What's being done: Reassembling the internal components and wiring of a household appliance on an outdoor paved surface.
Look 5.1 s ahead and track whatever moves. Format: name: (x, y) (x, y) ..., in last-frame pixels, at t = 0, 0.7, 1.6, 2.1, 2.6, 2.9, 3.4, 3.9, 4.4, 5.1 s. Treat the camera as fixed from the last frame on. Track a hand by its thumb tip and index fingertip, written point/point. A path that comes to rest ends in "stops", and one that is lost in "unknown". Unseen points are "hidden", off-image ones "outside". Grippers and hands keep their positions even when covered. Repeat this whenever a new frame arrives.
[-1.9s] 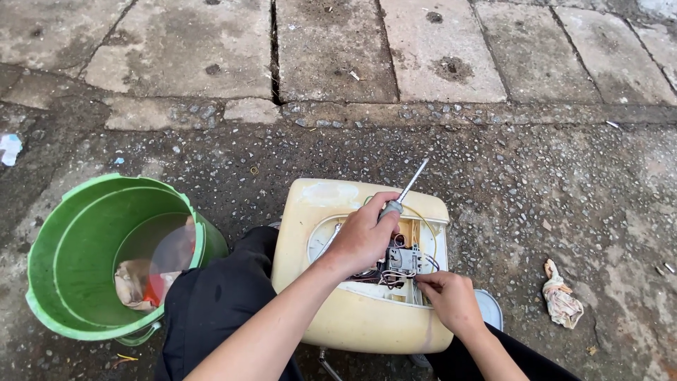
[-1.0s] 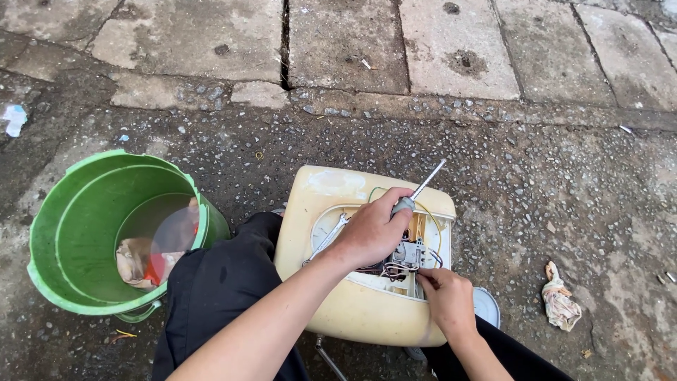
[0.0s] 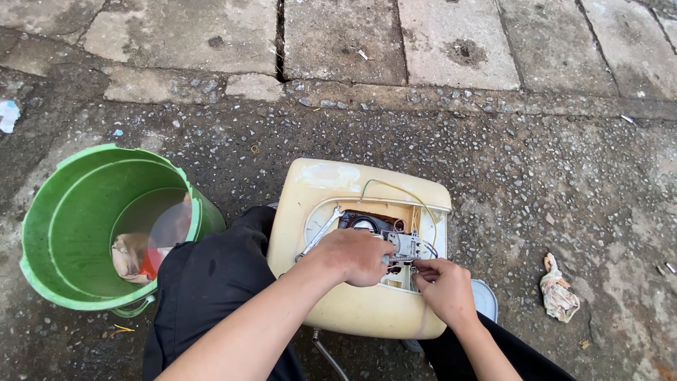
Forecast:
screwdriver with gray and blue handle: (389, 260) (400, 267) (404, 265) (396, 251) (471, 262) (465, 259) (465, 265) (475, 265) (476, 253) (472, 258)
left hand: (381, 262)/(383, 262) (384, 268)/(386, 270) (380, 269)/(376, 279) (423, 271)/(420, 259) (486, 273)/(464, 254) (482, 263)/(470, 253) (479, 269)/(494, 256) (498, 280)/(495, 260) (496, 270)/(493, 251) (458, 260)/(494, 257)
right hand: (418, 277)/(414, 264) (419, 273)/(418, 262) (415, 272)/(413, 264) (416, 277)/(419, 277) (418, 280)/(421, 269) (424, 284)/(426, 267) (450, 275)/(446, 258) (452, 267)/(455, 268) (452, 268)/(457, 258) (449, 268)/(455, 267)

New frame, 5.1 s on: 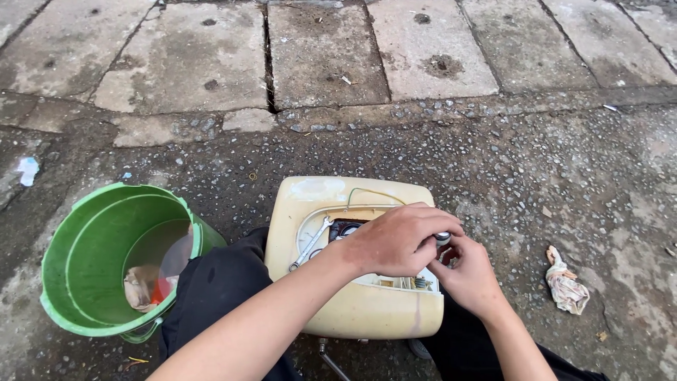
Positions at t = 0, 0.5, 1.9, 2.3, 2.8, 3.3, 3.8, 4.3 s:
screwdriver with gray and blue handle: (438, 240) (435, 235) (437, 237) (444, 243) (456, 246) (455, 249) (453, 251) (444, 240)
left hand: (425, 243)/(458, 237) (443, 244)/(462, 224) (452, 252)/(458, 226) (459, 259)/(469, 234) (462, 257)/(472, 235) (456, 262)/(469, 250) (447, 252)/(475, 241) (450, 251)/(469, 231)
right hand: (431, 259)/(437, 257) (433, 257)/(438, 254) (429, 262)/(438, 251) (432, 263)/(439, 261) (438, 260)/(439, 255) (430, 264)/(426, 234) (429, 263)/(426, 236) (432, 267)/(445, 262)

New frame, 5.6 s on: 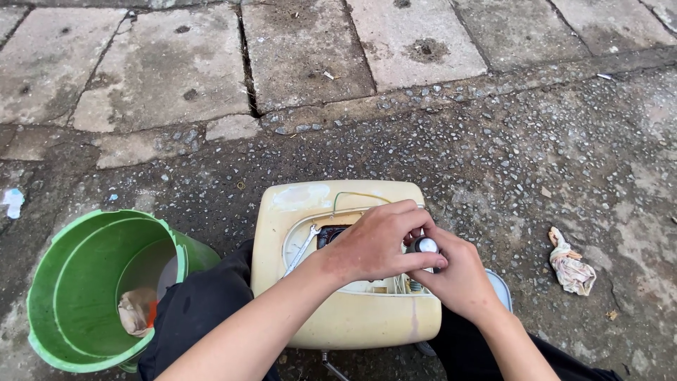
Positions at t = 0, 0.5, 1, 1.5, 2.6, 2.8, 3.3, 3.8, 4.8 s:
left hand: (444, 263)/(418, 245) (435, 247)/(429, 235) (430, 253)/(445, 234) (432, 257)/(446, 233) (436, 264)/(426, 239) (425, 259)/(440, 236) (430, 259)/(442, 238) (436, 267)/(456, 247) (433, 259)/(436, 235)
right hand: (415, 266)/(410, 244) (417, 262)/(414, 240) (420, 264)/(420, 256) (424, 266)/(430, 264) (420, 270)/(425, 263) (422, 266)/(414, 254) (419, 267)/(422, 260) (421, 273)/(412, 250) (416, 262)/(424, 246)

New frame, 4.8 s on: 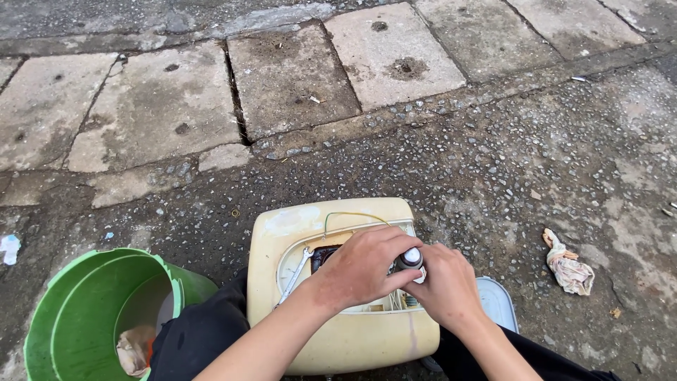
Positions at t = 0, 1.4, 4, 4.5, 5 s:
screwdriver with gray and blue handle: (407, 260) (404, 267) (314, 230) (322, 208) (314, 202)
left hand: (419, 274)/(420, 251) (412, 279)/(404, 258) (300, 222)/(328, 226) (303, 199)/(332, 200) (299, 194)/(328, 193)
right hand: (408, 278)/(415, 261) (403, 274)/(415, 274) (434, 304)/(435, 296) unknown

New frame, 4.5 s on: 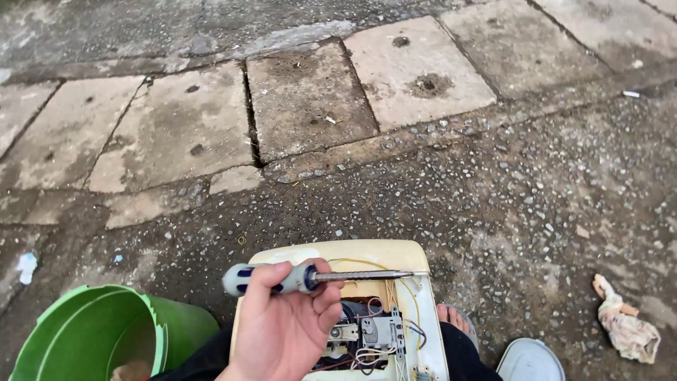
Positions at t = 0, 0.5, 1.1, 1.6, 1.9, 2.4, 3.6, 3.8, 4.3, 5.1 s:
screwdriver with gray and blue handle: (312, 277) (298, 279) (285, 243) (282, 235) (290, 236) (306, 250) (387, 280) (389, 291) (400, 291) (395, 300)
left hand: (289, 266)/(326, 267) (279, 268)/(316, 267) (267, 233)/(301, 234) (260, 225)/(297, 225) (269, 226)/(306, 226) (306, 241)/(326, 255) (391, 301)/(375, 309) (394, 313)/(381, 313) (407, 315)/(391, 303) (398, 318)/(400, 295)

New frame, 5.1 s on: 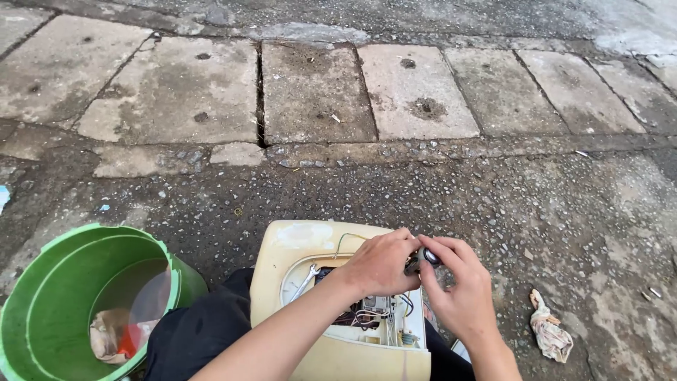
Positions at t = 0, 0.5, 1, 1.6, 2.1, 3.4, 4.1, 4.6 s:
left hand: (421, 273)/(418, 261) (418, 266)/(432, 242) (422, 270)/(419, 258) (424, 275)/(429, 258) (419, 267)/(419, 257) (418, 270)/(424, 250) (432, 282)/(431, 259) (420, 277)/(430, 266)
right hand: (423, 262)/(421, 239) (421, 261)/(423, 233) (418, 260)/(420, 235) (417, 267)/(432, 253) (417, 265)/(425, 245) (422, 271)/(422, 240) (422, 258)/(443, 263) (418, 269)/(419, 252)

